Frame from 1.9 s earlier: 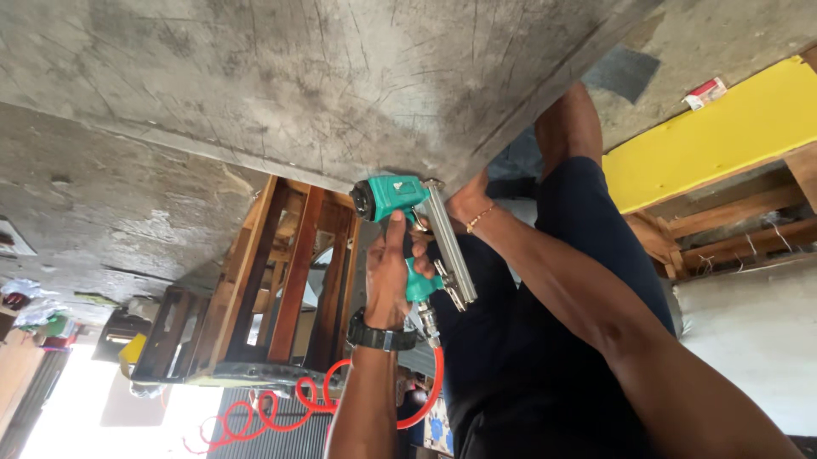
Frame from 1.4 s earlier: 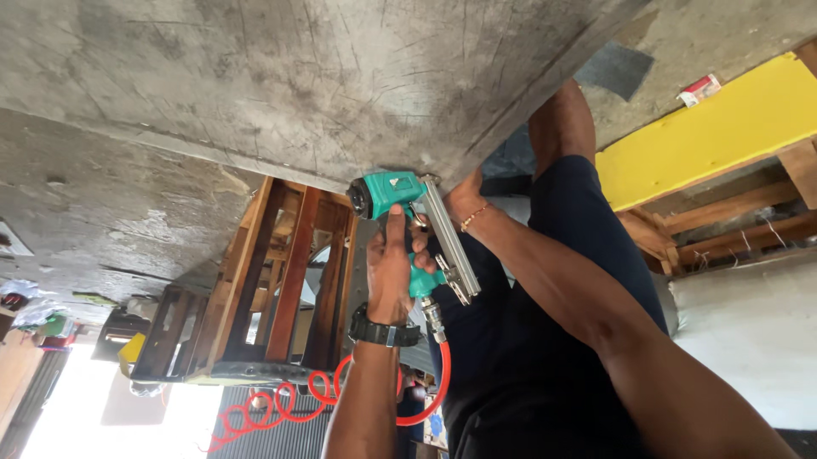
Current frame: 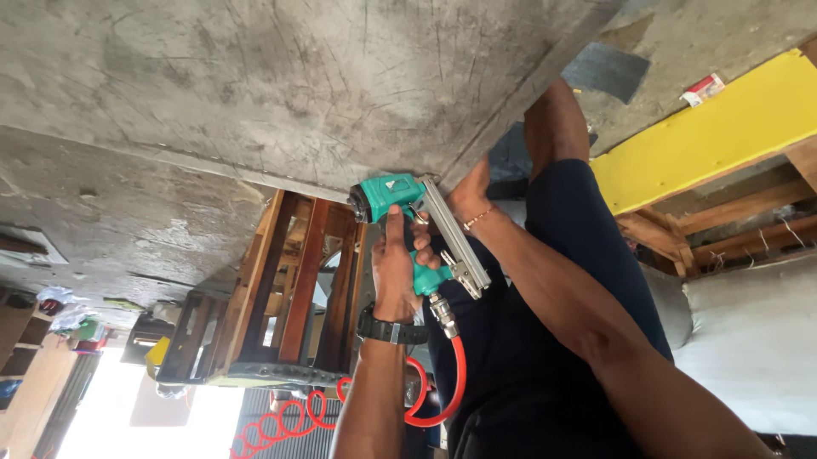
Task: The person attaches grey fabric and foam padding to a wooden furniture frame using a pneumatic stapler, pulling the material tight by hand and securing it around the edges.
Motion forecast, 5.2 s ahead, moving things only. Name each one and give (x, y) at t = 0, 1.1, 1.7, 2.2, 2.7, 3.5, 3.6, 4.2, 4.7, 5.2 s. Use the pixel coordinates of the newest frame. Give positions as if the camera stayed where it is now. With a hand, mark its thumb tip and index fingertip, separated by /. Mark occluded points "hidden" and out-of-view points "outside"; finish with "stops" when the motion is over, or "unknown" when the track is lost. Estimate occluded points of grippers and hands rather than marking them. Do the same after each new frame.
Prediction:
teal pneumatic stapler with red air hose: (414, 229) (418, 224) (420, 224) (419, 222) (424, 213) (423, 213) (423, 214) (274, 242) (259, 238) (287, 256)
left hand: (394, 205)/(426, 220) (398, 203)/(430, 216) (400, 197)/(428, 209) (404, 197)/(433, 216) (409, 190)/(439, 208) (401, 186)/(432, 203) (402, 189)/(435, 206) (293, 246)/(278, 243) (271, 240)/(270, 238) (300, 258)/(290, 250)
right hand: (478, 123)/(444, 112) (481, 117)/(447, 106) (480, 95)/(448, 83) (488, 103)/(458, 81) (440, 109)/(450, 96) (450, 104)/(442, 94) (439, 116)/(444, 104) (529, 63)/(582, 7) (443, 214)/(431, 194) (409, 230)/(417, 194)

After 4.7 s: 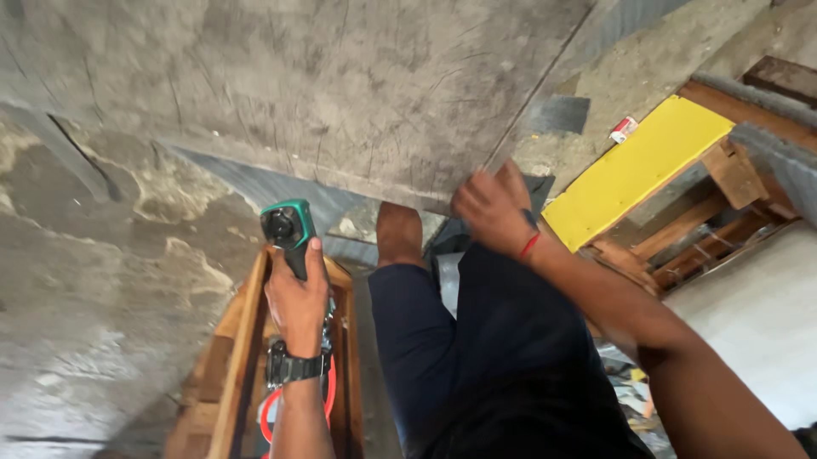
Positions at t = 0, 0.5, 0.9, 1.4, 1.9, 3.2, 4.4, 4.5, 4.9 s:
teal pneumatic stapler with red air hose: (296, 249) (353, 238) (421, 230) (429, 223) (438, 227) (434, 213) (444, 229) stops
left hand: (315, 244)/(304, 254) (373, 232)/(348, 240) (437, 219)/(415, 238) (445, 200)/(422, 224) (454, 203)/(436, 232) (447, 192)/(429, 219) (459, 210)/(439, 236) stops
right hand: (471, 218)/(459, 198) (437, 242)/(444, 202) (420, 201)/(401, 190) (433, 199)/(416, 173) (437, 195)/(431, 176) (366, 192)/(397, 178) (421, 198)/(407, 177) stops

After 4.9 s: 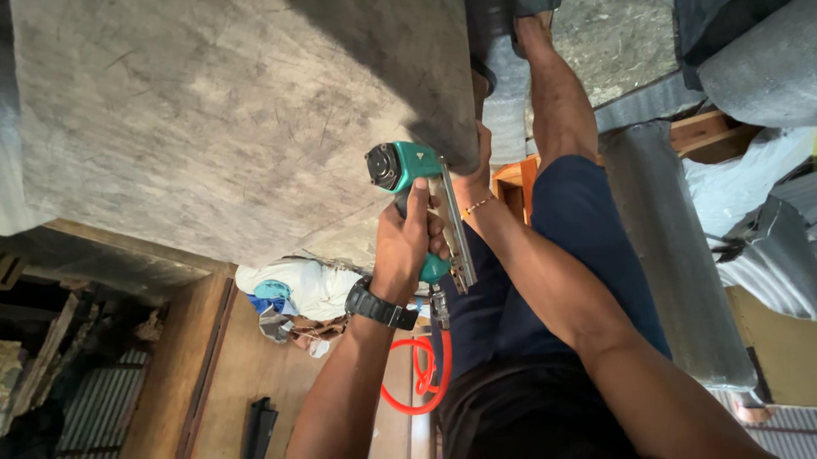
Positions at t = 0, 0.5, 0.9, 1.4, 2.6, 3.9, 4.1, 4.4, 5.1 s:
teal pneumatic stapler with red air hose: (420, 207) (353, 240) (373, 229) (395, 214) (334, 257) (316, 191) (306, 196) (368, 248) (446, 217)
left hand: (421, 178)/(439, 206) (340, 222)/(367, 230) (361, 214)/(385, 223) (384, 189)/(408, 212) (332, 242)/(345, 258) (347, 182)/(297, 197) (333, 185)/(288, 199) (352, 241)/(382, 239) (415, 211)/(443, 198)
right hand: (469, 114)/(443, 106) (492, 101)/(489, 70) (509, 114)/(493, 90) (412, 149)/(410, 122) (543, 77)/(504, 57) (469, 125)/(472, 67) (464, 124)/(465, 64) (476, 54)/(472, 52) (477, 110)/(474, 84)

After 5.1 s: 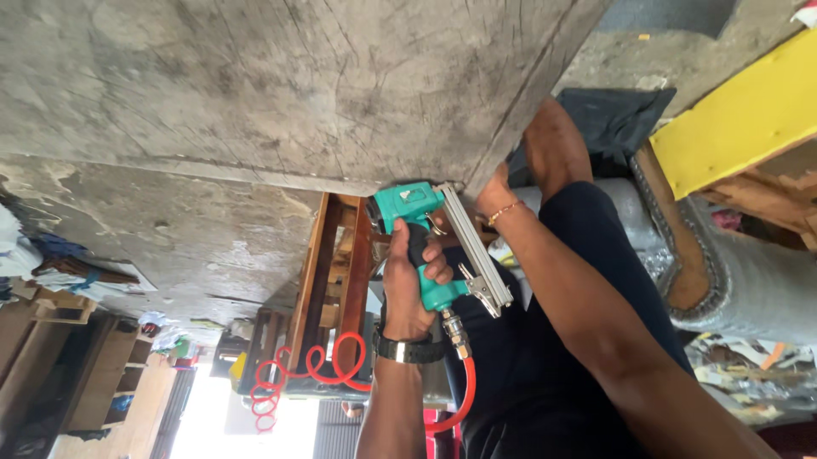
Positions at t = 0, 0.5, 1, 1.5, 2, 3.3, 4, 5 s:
teal pneumatic stapler with red air hose: (430, 245) (434, 243) (442, 244) (444, 246) (445, 247) hidden (243, 102) (222, 117)
left hand: (395, 221)/(433, 225) (401, 217)/(423, 229) (413, 218)/(432, 230) (418, 220)/(441, 242) (422, 222)/(447, 244) unknown
right hand: (444, 154)/(446, 129) (441, 161)/(446, 134) (444, 153)/(449, 130) (447, 154)/(452, 137) (451, 151)/(451, 130) (662, 42)/(663, 19) outside unknown

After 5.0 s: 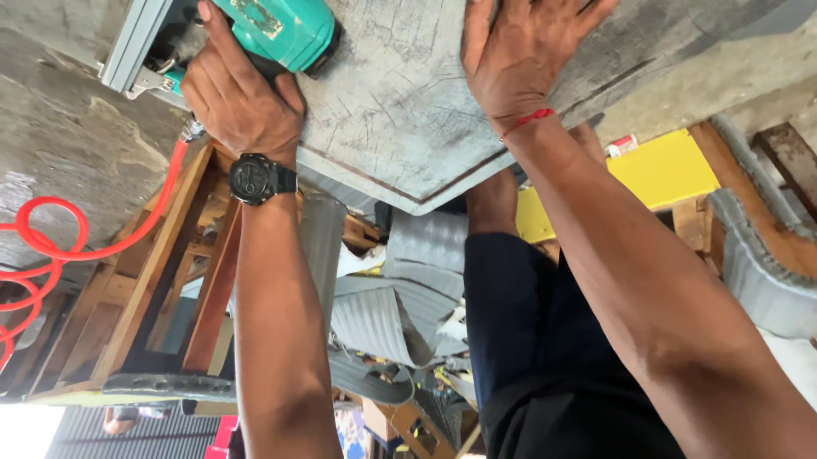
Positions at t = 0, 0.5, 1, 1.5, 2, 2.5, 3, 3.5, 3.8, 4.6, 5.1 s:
teal pneumatic stapler with red air hose: (223, 38) (235, 18) outside outside (238, 16) (458, 192) (492, 173) (500, 163) (468, 172) (319, 41) (317, 74)

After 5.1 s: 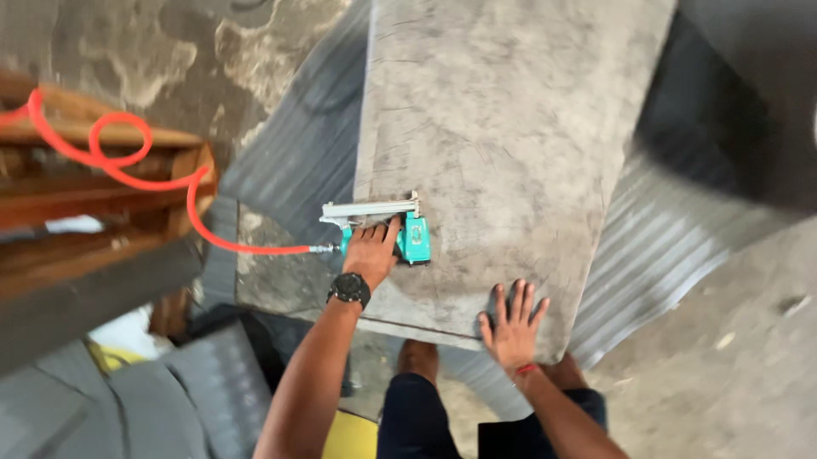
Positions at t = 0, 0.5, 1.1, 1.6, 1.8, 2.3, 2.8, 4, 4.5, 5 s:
teal pneumatic stapler with red air hose: (380, 231) (373, 235) (467, 256) outside outside (526, 445) (487, 227) (467, 158) stops
left hand: (394, 259)/(394, 216) (386, 260)/(386, 218) (467, 271)/(478, 248) outside outside (537, 432)/(518, 412) (507, 244)/(485, 215) outside (512, 4)/(477, 14) outside/(482, 5)
right hand: (481, 315)/(499, 285) (505, 151)/(506, 105) (511, 139)/(514, 102) (529, 235)/(524, 193) (525, 237)/(521, 191) (523, 236)/(519, 192) (609, 145)/(581, 125) (568, 7)/outside (504, 19)/(508, 36) outside

